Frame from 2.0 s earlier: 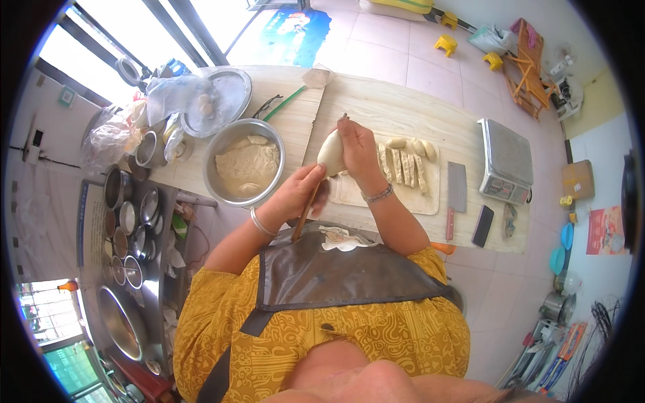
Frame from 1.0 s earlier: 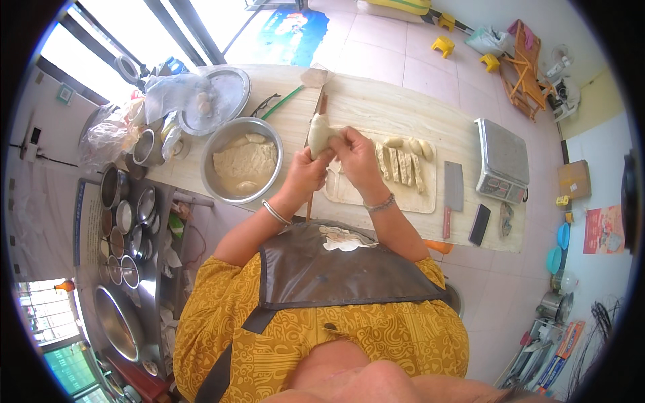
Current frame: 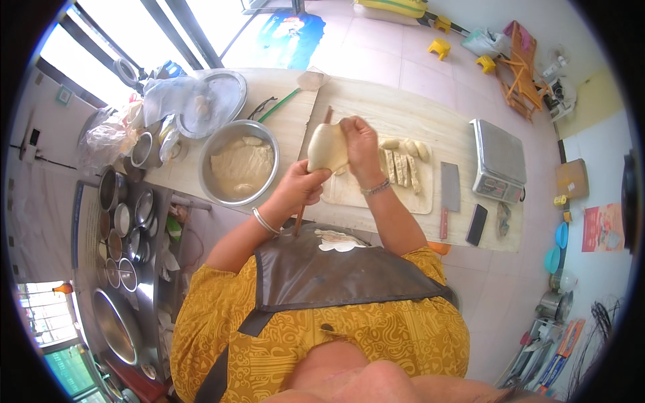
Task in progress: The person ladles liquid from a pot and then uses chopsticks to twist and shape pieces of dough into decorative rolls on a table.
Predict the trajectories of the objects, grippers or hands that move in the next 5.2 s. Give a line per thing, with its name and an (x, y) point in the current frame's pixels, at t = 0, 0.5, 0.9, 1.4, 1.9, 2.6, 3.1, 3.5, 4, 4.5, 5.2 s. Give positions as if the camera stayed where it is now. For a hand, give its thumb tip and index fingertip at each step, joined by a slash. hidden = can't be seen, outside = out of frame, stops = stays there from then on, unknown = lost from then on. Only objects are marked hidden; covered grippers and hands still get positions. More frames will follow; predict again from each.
pair of wooden chopsticks: (313, 171) (315, 169) (314, 184) (319, 182) (315, 176) (320, 180) (316, 168) (309, 175) (271, 182) (282, 186) (281, 186)
smooth oval dough roll: (326, 148) (321, 153) (321, 160) (330, 160) (324, 155) (330, 159) (322, 145) (313, 151) (263, 158) (275, 158) (275, 162)
left hand: (329, 168)/(325, 174) (316, 159)/(320, 176) (308, 164)/(308, 198) (314, 156)/(315, 195) (333, 169)/(328, 181) (327, 186)/(317, 191) (319, 154)/(327, 180) (288, 136)/(315, 139) (263, 122)/(267, 127) (278, 126)/(281, 138) (274, 124)/(279, 135)
right hand: (343, 121)/(340, 131) (336, 137)/(330, 148) (335, 138)/(324, 150) (351, 139)/(338, 151) (340, 150)/(336, 163) (351, 130)/(342, 132) (341, 118)/(332, 122) (329, 119)/(323, 124) (299, 151)/(297, 171) (276, 175)/(296, 175) (296, 192)/(303, 200)

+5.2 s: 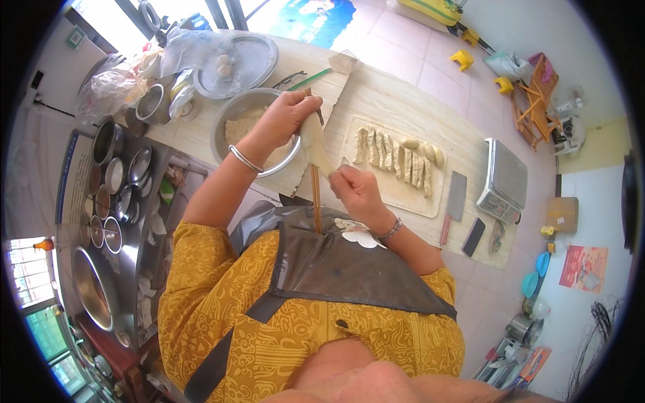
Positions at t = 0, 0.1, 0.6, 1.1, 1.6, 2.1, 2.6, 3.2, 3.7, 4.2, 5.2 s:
pair of wooden chopsticks: (313, 166) (313, 167) (312, 163) (323, 155) (324, 160) (325, 152) (326, 177) (319, 150) (332, 179) (301, 194) (336, 180)
smooth oval dough roll: (313, 140) (311, 141) (310, 128) (319, 136) (341, 170) (341, 166) (346, 185) (323, 155) (324, 177) (310, 191) (258, 158)
left hand: (321, 100)/(321, 112) (316, 100)/(320, 112) (307, 74)/(316, 106) (302, 77)/(299, 105) (342, 142)/(364, 159) (340, 140)/(361, 159) (341, 161)/(364, 167) (296, 118)/(346, 124) (309, 131)/(345, 174) (317, 140)/(348, 195) (265, 143)/(277, 151)
right hand: (331, 176)/(335, 185) (334, 175)/(333, 189) (322, 154)/(307, 157) (333, 164)/(328, 178) (343, 170)/(342, 189) (342, 172)/(332, 178) (343, 181)/(342, 195) (356, 180)/(357, 195) (364, 193)/(370, 206) (354, 209)/(349, 219) (361, 192)/(361, 189)

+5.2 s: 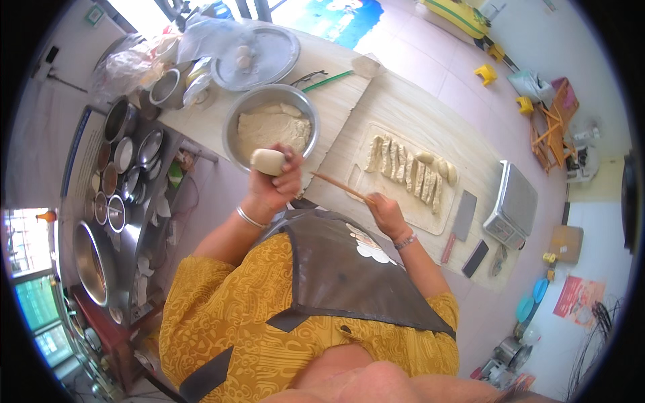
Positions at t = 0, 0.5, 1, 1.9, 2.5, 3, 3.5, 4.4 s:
pair of wooden chopsticks: (345, 187) (332, 168) (273, 149) (335, 146) (366, 152) (363, 132) (376, 158) (391, 164)
smooth oval dough roll: (267, 161) (257, 156) (252, 154) stops
cut strip of dough: (374, 153) (374, 153) (374, 153) (389, 153) (381, 181) (387, 188) (390, 166) (405, 169)
left hand: (275, 145)/(286, 155) (254, 144)/(246, 142) (281, 152)/(287, 157) (340, 158)/(342, 167) (375, 163)/(374, 165) (364, 138)/(355, 143) (366, 166)/(362, 175) (375, 176)/(364, 190)
right hand: (369, 203)/(369, 200) (352, 193)/(355, 192) (347, 150)/(350, 152) (398, 152)/(390, 146) (378, 180)/(374, 179) (387, 184)/(380, 184) (390, 160)/(386, 163) (400, 169)/(392, 167)

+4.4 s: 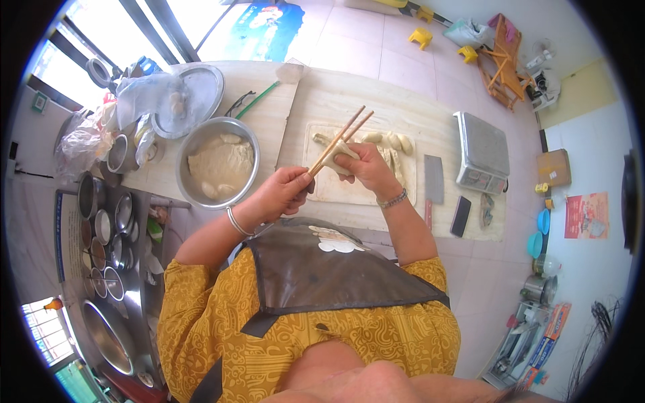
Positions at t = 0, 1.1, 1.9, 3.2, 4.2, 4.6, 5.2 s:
pair of wooden chopsticks: (324, 157) (320, 170) (310, 163) (312, 181) (309, 173) (308, 165) (289, 152)
cut strip of dough: (340, 157) (332, 156) (313, 156) (317, 173) (312, 163) (317, 156) (297, 144)
left hand: (312, 174)/(308, 191) (312, 173)/(310, 194) (310, 164)/(315, 188) (309, 171)/(322, 200) (303, 158)/(310, 191) (311, 161)/(322, 186) (304, 152)/(302, 160)
right hand: (336, 159)/(329, 160) (332, 152)/(326, 152) (310, 164)/(304, 152) (322, 180)/(304, 163) (318, 172)/(309, 158) (311, 171)/(307, 153) (317, 169)/(317, 169)

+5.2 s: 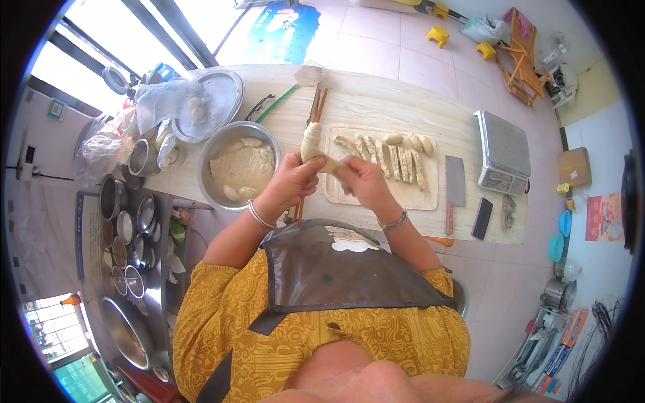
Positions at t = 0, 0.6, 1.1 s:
pair of wooden chopsticks: (307, 156) (320, 170) (324, 168)
cut strip of dough: (315, 148) (332, 159) (332, 159)
left hand: (322, 156)/(321, 164) (335, 177)/(330, 179) (323, 176)/(324, 182)
right hand: (336, 172)/(335, 172) (337, 140)/(343, 145) (339, 135)/(335, 145)

